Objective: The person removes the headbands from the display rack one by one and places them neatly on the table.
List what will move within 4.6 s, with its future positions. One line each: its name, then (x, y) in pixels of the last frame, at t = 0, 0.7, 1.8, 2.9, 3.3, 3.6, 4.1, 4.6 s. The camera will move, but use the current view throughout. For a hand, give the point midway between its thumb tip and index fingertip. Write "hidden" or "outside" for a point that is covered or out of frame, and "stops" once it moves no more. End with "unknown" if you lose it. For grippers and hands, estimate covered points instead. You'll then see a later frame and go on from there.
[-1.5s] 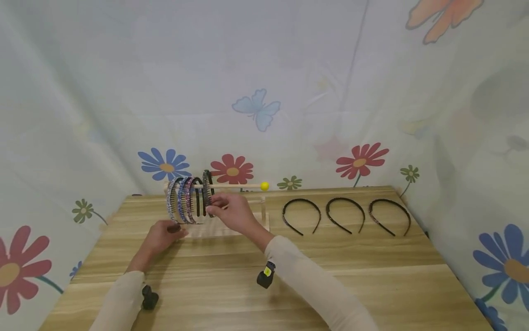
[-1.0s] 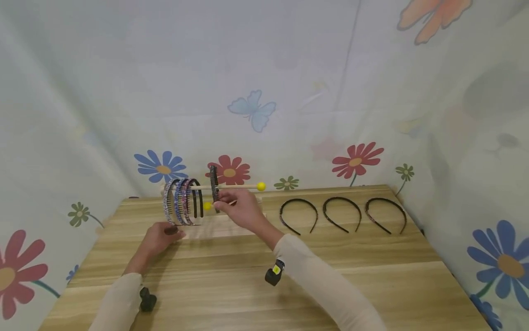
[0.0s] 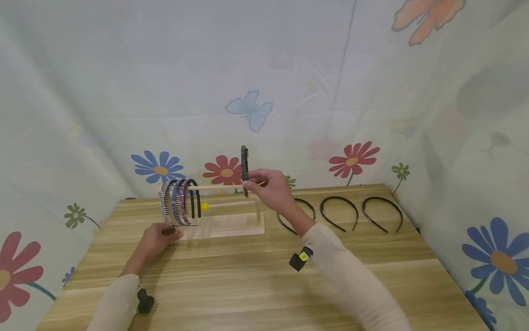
dark toothed headband: (245, 168) (277, 164) (338, 189) (396, 233) (403, 244) (404, 249) (405, 252) (403, 255)
right hand: (240, 180) (269, 176) (319, 198) (373, 231) (378, 239) (379, 246) stops

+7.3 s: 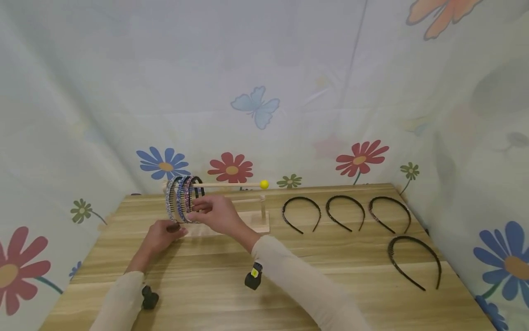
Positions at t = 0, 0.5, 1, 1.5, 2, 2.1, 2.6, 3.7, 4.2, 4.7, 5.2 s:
pink beaded headband: (193, 196) (192, 196) (196, 193) (205, 185) (215, 183) (217, 182) (226, 175) (271, 171) (297, 181) (324, 197) (346, 217)
right hand: (188, 208) (185, 208) (189, 206) (200, 199) (210, 197) (212, 197) (221, 191) (263, 184) (286, 194) (307, 207) (323, 222)

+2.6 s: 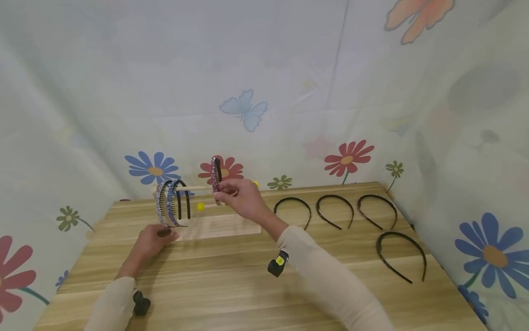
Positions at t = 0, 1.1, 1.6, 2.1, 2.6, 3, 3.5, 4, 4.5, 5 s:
pink beaded headband: (217, 177) (261, 172) (287, 181) (313, 196) (335, 215) (345, 231) (350, 244) (351, 250) stops
right hand: (212, 192) (253, 185) (276, 194) (297, 206) (313, 220) (321, 231) (325, 241) (325, 245) (324, 245) (324, 238)

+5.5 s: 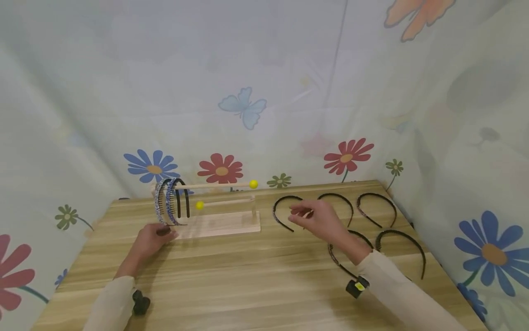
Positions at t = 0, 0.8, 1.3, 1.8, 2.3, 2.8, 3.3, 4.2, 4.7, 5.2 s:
blue beaded headband: (177, 200) (177, 200) (177, 200) (176, 197) (179, 190) (190, 185) (198, 181) (221, 169) (242, 167) (257, 171)
right hand: (283, 213) (191, 208) (169, 207) (168, 211) (173, 204) (183, 197) (192, 195) (216, 184) (235, 181) (247, 183)

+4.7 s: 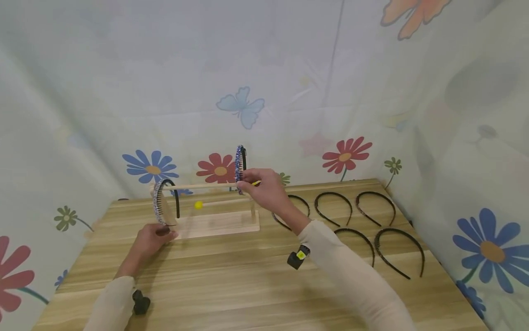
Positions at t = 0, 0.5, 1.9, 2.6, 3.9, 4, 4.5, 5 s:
blue beaded headband: (241, 166) (256, 170) (296, 216) (302, 237) (300, 249) stops
right hand: (234, 180) (245, 183) (276, 221) (279, 237) (275, 245) (276, 244) (262, 221) (223, 210)

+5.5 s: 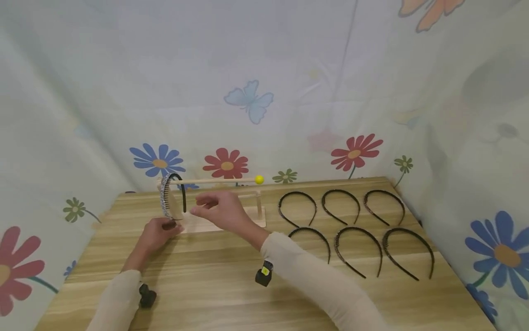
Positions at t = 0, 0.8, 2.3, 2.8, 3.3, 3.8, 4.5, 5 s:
silver beaded headband: (171, 195) (169, 194) (182, 185) (194, 182) (205, 179) (215, 175) (235, 167) (251, 163)
right hand: (190, 204) (163, 206) (178, 197) (191, 196) (203, 193) (213, 190) (230, 181) (245, 177)

